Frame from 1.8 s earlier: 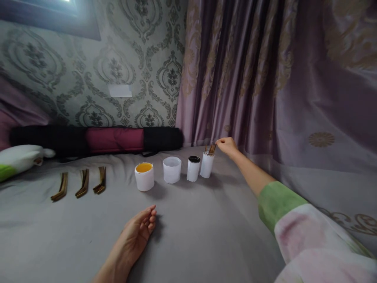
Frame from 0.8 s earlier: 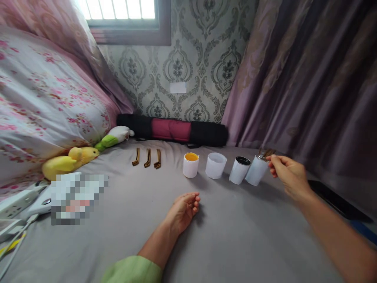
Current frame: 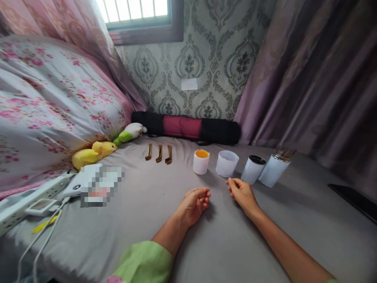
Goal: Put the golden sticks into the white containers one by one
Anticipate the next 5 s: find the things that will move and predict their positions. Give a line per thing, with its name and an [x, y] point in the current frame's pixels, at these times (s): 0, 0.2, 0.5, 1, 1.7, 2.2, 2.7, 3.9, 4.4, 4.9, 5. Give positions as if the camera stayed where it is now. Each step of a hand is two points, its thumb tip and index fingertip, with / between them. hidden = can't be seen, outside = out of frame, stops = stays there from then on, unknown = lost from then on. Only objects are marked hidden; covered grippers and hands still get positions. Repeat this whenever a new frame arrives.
golden stick: hidden hidden hidden hidden hidden hidden hidden [174, 153] [177, 155] [180, 158] [181, 159]
left hand: [208, 190]/[208, 190] [208, 190]/[208, 189] [202, 184]/[202, 183] [175, 167]/[175, 167] [170, 161]/[169, 160] [172, 160]/[170, 159] [172, 161]/[171, 160] [174, 152]/[173, 154] [178, 160]/[178, 158] [186, 164]/[186, 162] [187, 165]/[187, 163]

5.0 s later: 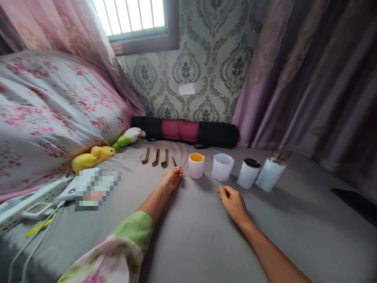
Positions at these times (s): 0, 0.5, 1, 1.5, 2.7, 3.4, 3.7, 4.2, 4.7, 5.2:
golden stick: [175, 163] [179, 168] [182, 168] [184, 161] [213, 170] [223, 180] [228, 185] stops
left hand: [181, 169]/[181, 167] [187, 173]/[189, 172] [191, 178]/[191, 174] [193, 180]/[195, 177] [198, 190]/[204, 185] [201, 195]/[206, 191] [202, 196]/[207, 193] [202, 196]/[207, 193] [201, 193]/[206, 191] [203, 188]/[205, 190]

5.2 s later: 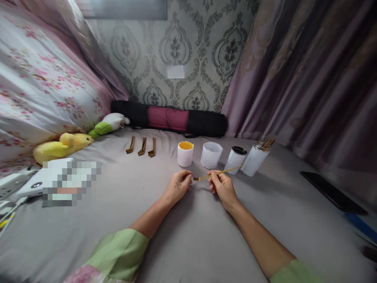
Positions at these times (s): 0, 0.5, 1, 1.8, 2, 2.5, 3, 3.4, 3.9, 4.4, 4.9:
golden stick: [217, 174] [218, 173] [218, 173] [216, 176] [217, 175] [216, 176] [215, 177] [214, 177] [213, 179] [220, 177] [246, 160]
left hand: [192, 176]/[194, 176] [196, 177]/[198, 180] [197, 181]/[201, 181] [198, 183]/[200, 182] [198, 183]/[200, 182] [197, 183]/[198, 182] [197, 183]/[198, 182] [196, 183]/[197, 182] [195, 182]/[195, 182] stops
right hand: [212, 172]/[209, 174] [212, 172]/[209, 174] [212, 172]/[208, 175] [221, 170]/[216, 173] [226, 169]/[221, 172] [237, 168]/[230, 169] [241, 167]/[236, 169] [238, 167]/[234, 170] [237, 170]/[235, 173] [248, 168]/[246, 171] [281, 151]/[278, 154]

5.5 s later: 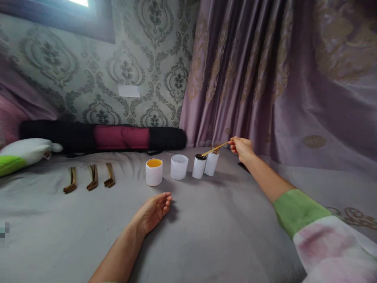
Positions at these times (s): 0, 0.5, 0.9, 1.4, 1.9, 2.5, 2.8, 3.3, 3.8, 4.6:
golden stick: [216, 149] [215, 149] [210, 149] [207, 153] [203, 154] [203, 153] hidden hidden hidden hidden
right hand: [233, 138]/[231, 140] [229, 135]/[226, 138] [216, 137]/[215, 140] [206, 142]/[207, 145] [202, 145]/[203, 148] [202, 143]/[201, 148] [202, 138]/[200, 147] [205, 135]/[199, 148] [206, 134]/[201, 147] [211, 132]/[205, 144]

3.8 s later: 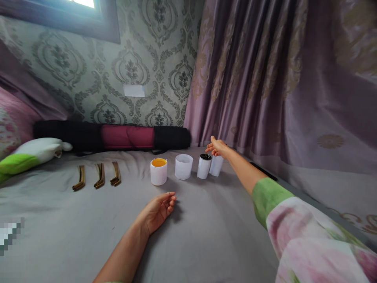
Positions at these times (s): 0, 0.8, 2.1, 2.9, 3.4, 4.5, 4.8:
left hand: [173, 195]/[174, 193] [174, 195]/[175, 194] [174, 195]/[175, 194] [171, 193]/[172, 193] [172, 193]/[173, 193] [150, 183]/[150, 181] [147, 182]/[146, 182]
right hand: [212, 134]/[206, 147] [217, 131]/[210, 144] [207, 156]/[205, 162] [184, 179]/[184, 188] [185, 181]/[184, 189] stops

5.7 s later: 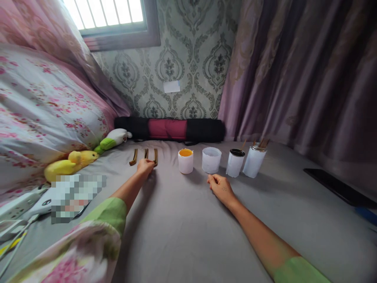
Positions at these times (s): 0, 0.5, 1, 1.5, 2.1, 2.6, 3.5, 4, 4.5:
golden stick: hidden hidden hidden hidden [159, 157] [161, 157] [166, 160] [170, 163] [173, 167]

